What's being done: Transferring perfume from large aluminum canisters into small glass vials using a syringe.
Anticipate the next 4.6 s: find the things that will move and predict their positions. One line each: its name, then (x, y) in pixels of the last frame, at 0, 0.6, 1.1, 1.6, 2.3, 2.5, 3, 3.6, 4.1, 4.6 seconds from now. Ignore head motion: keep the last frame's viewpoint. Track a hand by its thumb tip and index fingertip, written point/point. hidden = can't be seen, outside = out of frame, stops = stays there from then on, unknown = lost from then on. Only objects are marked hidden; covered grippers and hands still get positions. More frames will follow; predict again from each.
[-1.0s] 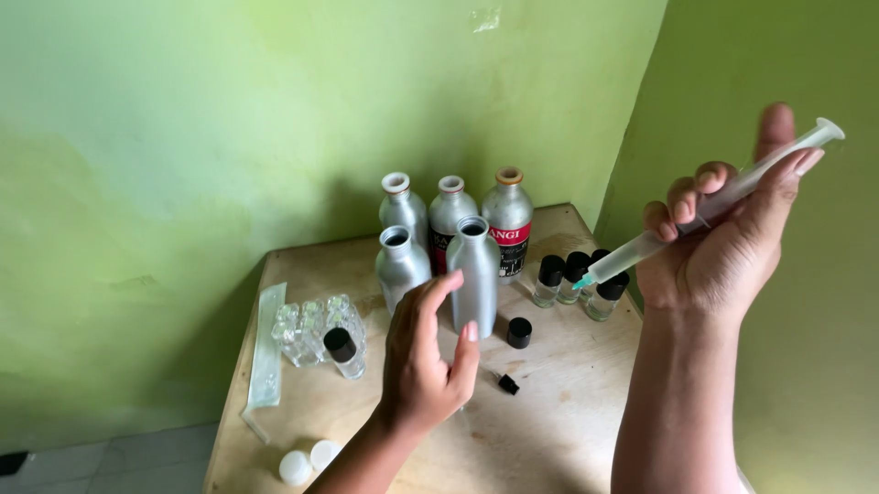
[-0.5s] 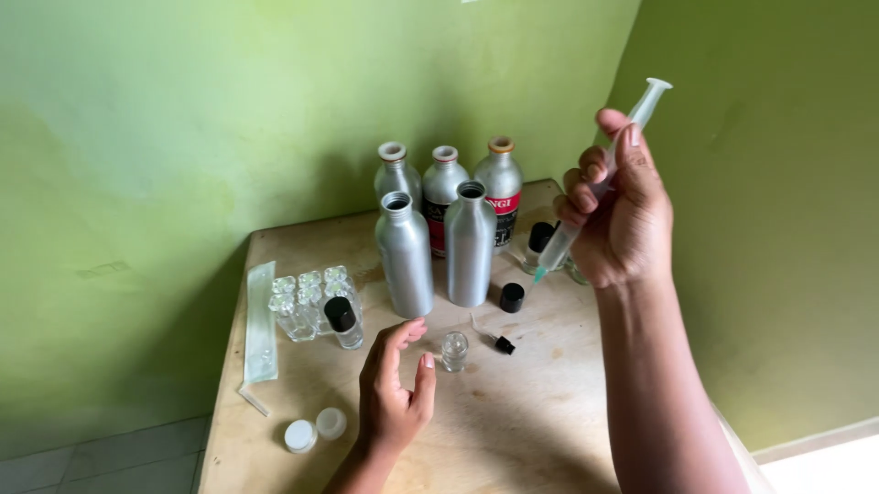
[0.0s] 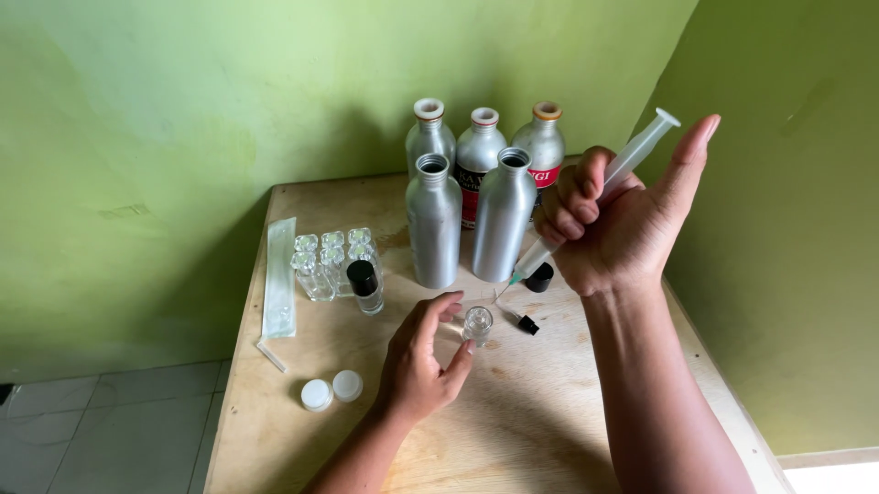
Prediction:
clear plastic syringe with needle: (588, 202) (562, 214) (549, 221) (539, 226) (549, 223) stops
left hand: (470, 343)/(459, 298) (471, 343)/(467, 310) stops
right hand: (712, 130)/(603, 200) (658, 126)/(586, 207) (624, 138)/(557, 212) (597, 146)/(549, 218) (609, 144)/(559, 215) (614, 141)/(563, 213) (619, 144)/(570, 214) (617, 148)/(571, 217) stops

